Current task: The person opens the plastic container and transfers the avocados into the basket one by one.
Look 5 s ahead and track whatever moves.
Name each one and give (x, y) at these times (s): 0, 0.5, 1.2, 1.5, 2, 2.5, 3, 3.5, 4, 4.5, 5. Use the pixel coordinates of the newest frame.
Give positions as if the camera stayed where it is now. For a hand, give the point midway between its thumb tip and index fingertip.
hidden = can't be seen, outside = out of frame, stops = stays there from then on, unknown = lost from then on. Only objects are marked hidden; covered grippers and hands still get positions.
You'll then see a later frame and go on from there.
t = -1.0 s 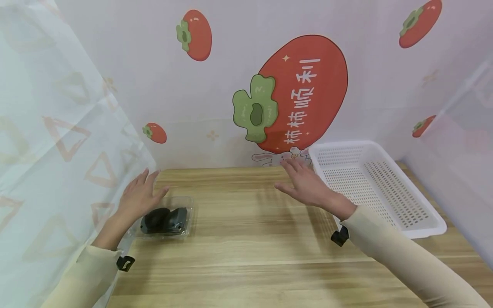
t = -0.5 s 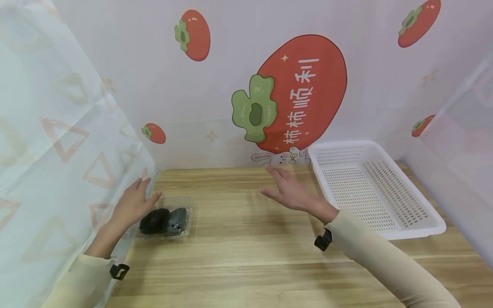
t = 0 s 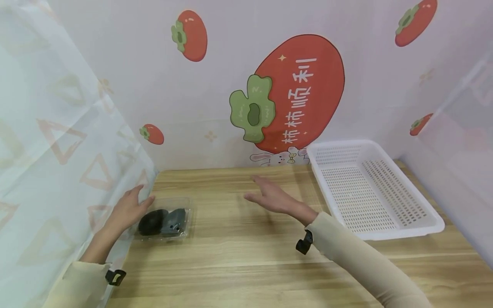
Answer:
clear plastic clamshell container: (164, 220) (164, 220) (164, 220) (163, 220) (163, 220) (167, 218) (180, 211) (196, 207) (213, 204) (229, 200) (243, 199)
left hand: (145, 192) (144, 196) (146, 201) (147, 202) (152, 210) (153, 208) (165, 200) (182, 197) (198, 197) (214, 191) (227, 192)
right hand: (248, 186) (224, 197) (193, 207) (186, 209) (184, 209) (187, 208) (198, 203) (214, 200) (232, 196) (249, 190) (259, 193)

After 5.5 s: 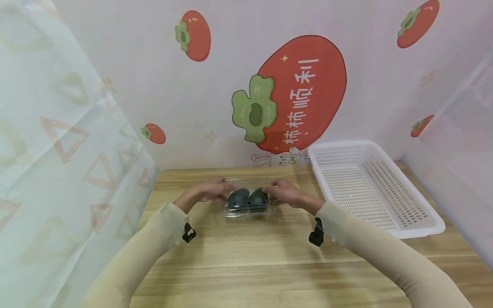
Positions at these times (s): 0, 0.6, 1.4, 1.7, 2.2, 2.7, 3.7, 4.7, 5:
left hand: (234, 190) (233, 191) (233, 191) (229, 183) (236, 175) (250, 181) (270, 206) (272, 212) (272, 213)
right hand: (264, 193) (265, 195) (264, 192) (266, 191) (270, 195) (273, 197) (274, 206) (273, 213) (272, 213)

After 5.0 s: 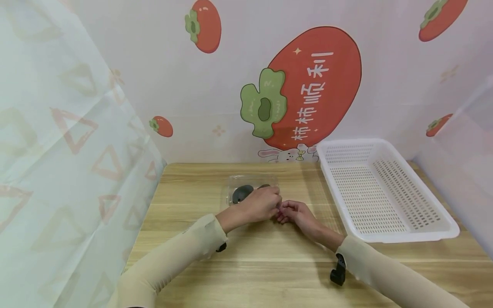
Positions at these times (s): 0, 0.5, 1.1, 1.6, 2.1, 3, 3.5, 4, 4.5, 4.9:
left hand: (278, 211) (277, 210) (277, 210) (279, 209) (279, 208) (279, 209) (276, 205) (256, 186) (226, 180) (220, 194)
right hand: (278, 211) (278, 211) (280, 211) (279, 210) (277, 210) (277, 210) (278, 211) (288, 200) (278, 196) (266, 196)

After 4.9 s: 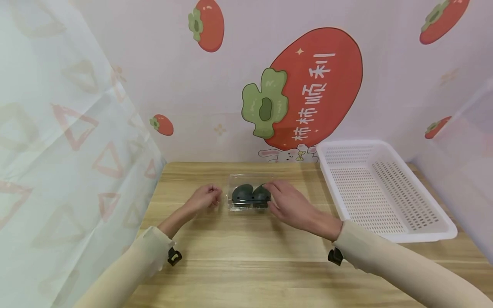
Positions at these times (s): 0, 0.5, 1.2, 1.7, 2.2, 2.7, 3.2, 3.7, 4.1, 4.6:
left hand: (220, 193) (224, 209) stops
right hand: (266, 196) (253, 199) (237, 204) (232, 206) (231, 206) (229, 209) (228, 207) (230, 205) (229, 206) (233, 204)

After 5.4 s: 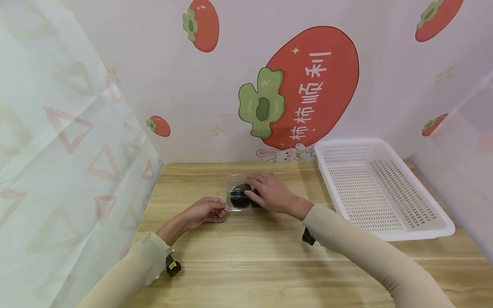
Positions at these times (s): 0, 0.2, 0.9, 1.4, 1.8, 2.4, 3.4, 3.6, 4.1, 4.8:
left hand: (226, 209) (226, 209) (226, 209) (226, 209) (226, 209) (226, 209) (225, 205) (225, 200) (228, 197) (228, 202)
right hand: (245, 188) (247, 185) (259, 161) (264, 150) (270, 148) (271, 150) (271, 155) (272, 156) (272, 160) (271, 166)

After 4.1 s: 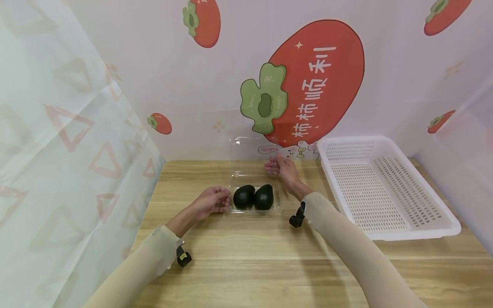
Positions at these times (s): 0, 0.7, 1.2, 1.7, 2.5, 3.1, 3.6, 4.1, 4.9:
left hand: (229, 195) (229, 200) (229, 202) (229, 201) (229, 200) (229, 199) (231, 191) (234, 186) (236, 183)
right hand: (274, 158) (273, 164) (273, 170) (273, 172) (274, 171) (279, 169) (270, 164) (264, 172) (261, 191)

